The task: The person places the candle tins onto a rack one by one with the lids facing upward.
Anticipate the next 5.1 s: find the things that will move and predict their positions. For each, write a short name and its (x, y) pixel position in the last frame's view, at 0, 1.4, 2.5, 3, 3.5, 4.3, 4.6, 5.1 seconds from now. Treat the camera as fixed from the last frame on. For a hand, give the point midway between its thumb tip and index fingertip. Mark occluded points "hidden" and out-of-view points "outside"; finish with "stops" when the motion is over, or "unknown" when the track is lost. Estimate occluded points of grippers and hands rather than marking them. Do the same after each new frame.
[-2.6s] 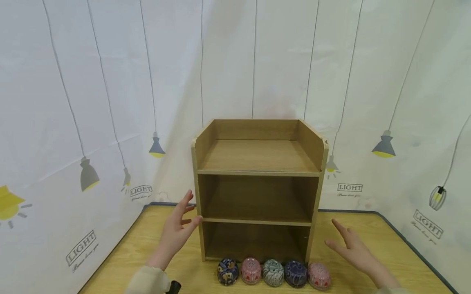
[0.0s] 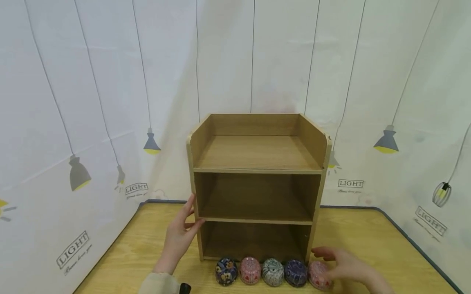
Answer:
pink candle tin with red hearts: (319, 275) (319, 273) (320, 272) (320, 272) (321, 270) (324, 266) (324, 264) (324, 261)

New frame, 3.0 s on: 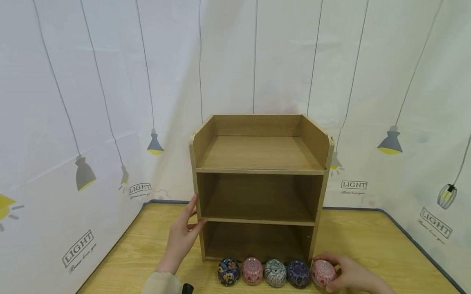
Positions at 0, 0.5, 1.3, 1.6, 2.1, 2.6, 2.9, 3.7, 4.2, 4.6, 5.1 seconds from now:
pink candle tin with red hearts: (322, 273) (324, 272) (326, 267) (327, 265) (326, 262) (324, 260) (321, 262) (318, 263) (317, 260) (315, 258) (311, 256)
right hand: (317, 266) (318, 266) (320, 261) (321, 259) (321, 257) (319, 254) (317, 256) (312, 257) (311, 253) (308, 249) (305, 248)

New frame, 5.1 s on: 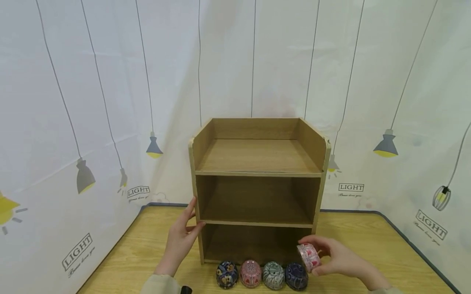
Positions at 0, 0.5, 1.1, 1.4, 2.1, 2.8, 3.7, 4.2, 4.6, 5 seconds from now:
pink candle tin with red hearts: (309, 257) (304, 253) (303, 249) (300, 249) (296, 246) (297, 244) (294, 234) (292, 230) (291, 226) (289, 223)
right hand: (303, 250) (299, 247) (296, 241) (293, 241) (290, 239) (291, 237) (288, 228) (287, 224) (286, 220) (284, 217)

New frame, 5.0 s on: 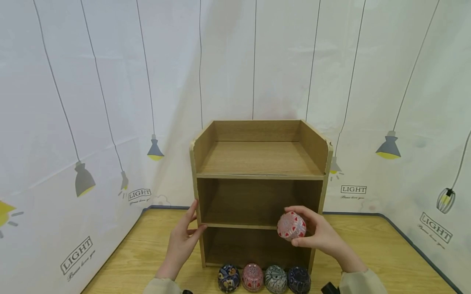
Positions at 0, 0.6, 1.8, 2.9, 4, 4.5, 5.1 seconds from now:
pink candle tin with red hearts: (291, 226) (291, 220) (287, 211) (292, 200) (296, 186) (292, 178) (280, 161)
right hand: (286, 220) (285, 214) (282, 205) (287, 195) (291, 182) (286, 174) (276, 159)

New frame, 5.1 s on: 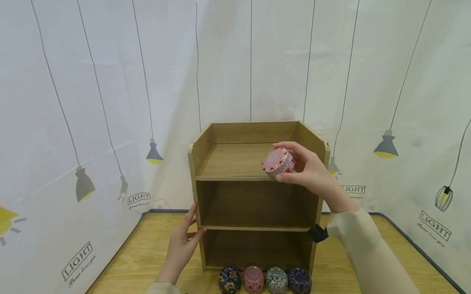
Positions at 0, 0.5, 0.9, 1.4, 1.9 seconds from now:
pink candle tin with red hearts: (278, 163) (267, 155) (258, 152) (247, 150) (241, 147)
right hand: (274, 160) (264, 154) (255, 152) (244, 150) (239, 146)

